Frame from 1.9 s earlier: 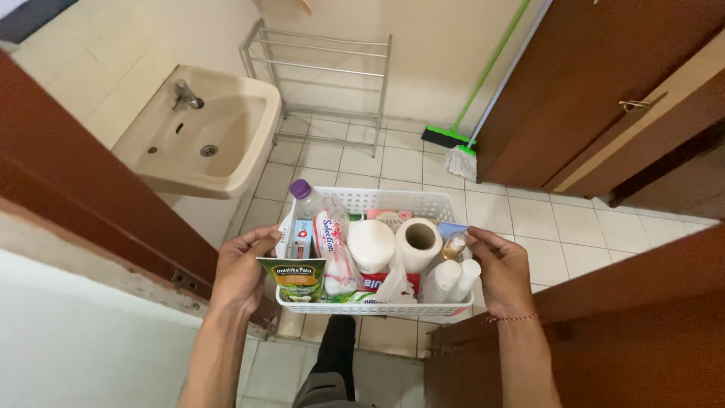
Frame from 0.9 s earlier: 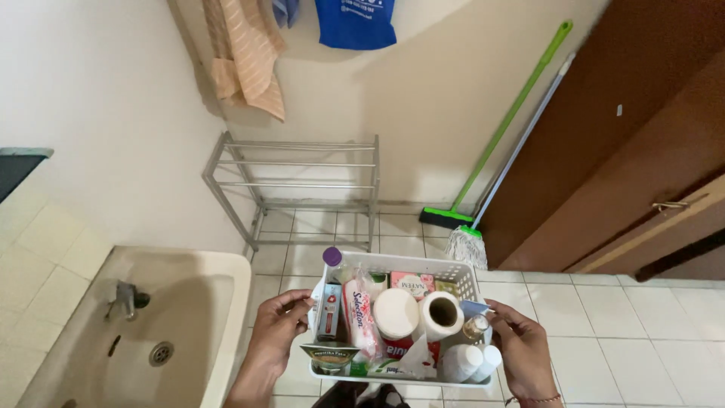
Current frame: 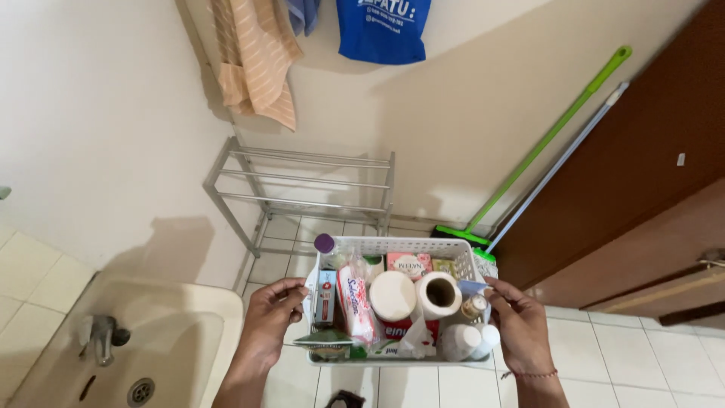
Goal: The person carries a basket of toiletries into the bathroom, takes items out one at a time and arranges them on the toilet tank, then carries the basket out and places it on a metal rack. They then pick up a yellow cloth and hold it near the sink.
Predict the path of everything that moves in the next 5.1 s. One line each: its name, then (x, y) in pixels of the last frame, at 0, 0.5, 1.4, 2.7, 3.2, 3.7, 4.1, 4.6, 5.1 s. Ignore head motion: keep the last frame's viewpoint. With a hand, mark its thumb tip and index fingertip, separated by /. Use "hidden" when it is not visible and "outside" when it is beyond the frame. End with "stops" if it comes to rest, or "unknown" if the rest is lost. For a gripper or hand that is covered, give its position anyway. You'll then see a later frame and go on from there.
white plastic basket of toiletries: (398, 301) (397, 289) (444, 214) (392, 143) (392, 142) (390, 150) (389, 150) (390, 146) (393, 143)
left hand: (306, 292)/(309, 285) (310, 277)/(314, 271) (365, 221)/(366, 219) (376, 198)/(375, 198) (380, 196)/(376, 197) (380, 200)/(379, 202) (382, 195)/(379, 200) (380, 198)/(377, 204) (381, 200)/(375, 206)
right hand: (489, 293)/(483, 283) (485, 287)/(479, 277) (510, 209)/(501, 203) (390, 137)/(384, 140) (385, 135)/(377, 136) (380, 143)/(373, 145) (379, 144)/(373, 146) (382, 137)/(375, 139) (382, 131)/(376, 134)

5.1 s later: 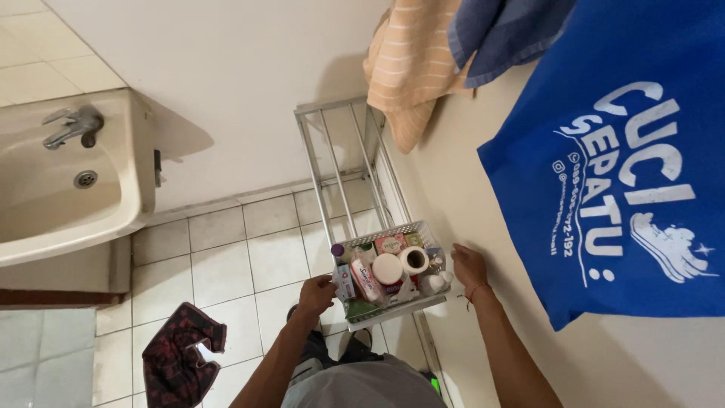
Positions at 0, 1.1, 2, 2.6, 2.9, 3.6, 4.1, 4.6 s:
white plastic basket of toiletries: (390, 273) (434, 274) stops
left hand: (335, 285)/(336, 279) (240, 358)/(243, 353) outside outside outside outside outside outside
right hand: (453, 253)/(453, 246) (301, 290)/(297, 281) outside outside outside outside outside outside

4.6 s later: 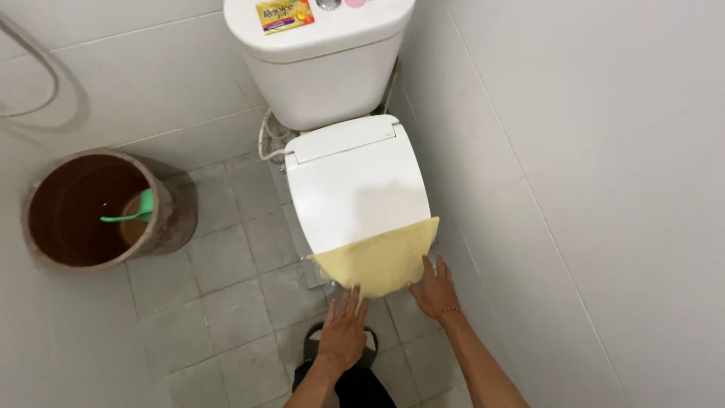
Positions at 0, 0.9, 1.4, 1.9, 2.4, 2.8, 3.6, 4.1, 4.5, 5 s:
yellow cloth: (379, 260) (390, 247) (362, 338) (410, 353) outside outside outside hidden outside hidden
left hand: (364, 331)/(362, 297) (370, 279)/(376, 260) (343, 325)/(340, 321) (394, 337)/(407, 321) outside unknown
right hand: (407, 285)/(427, 257) (401, 245)/(400, 230) (373, 329)/(369, 324) unknown

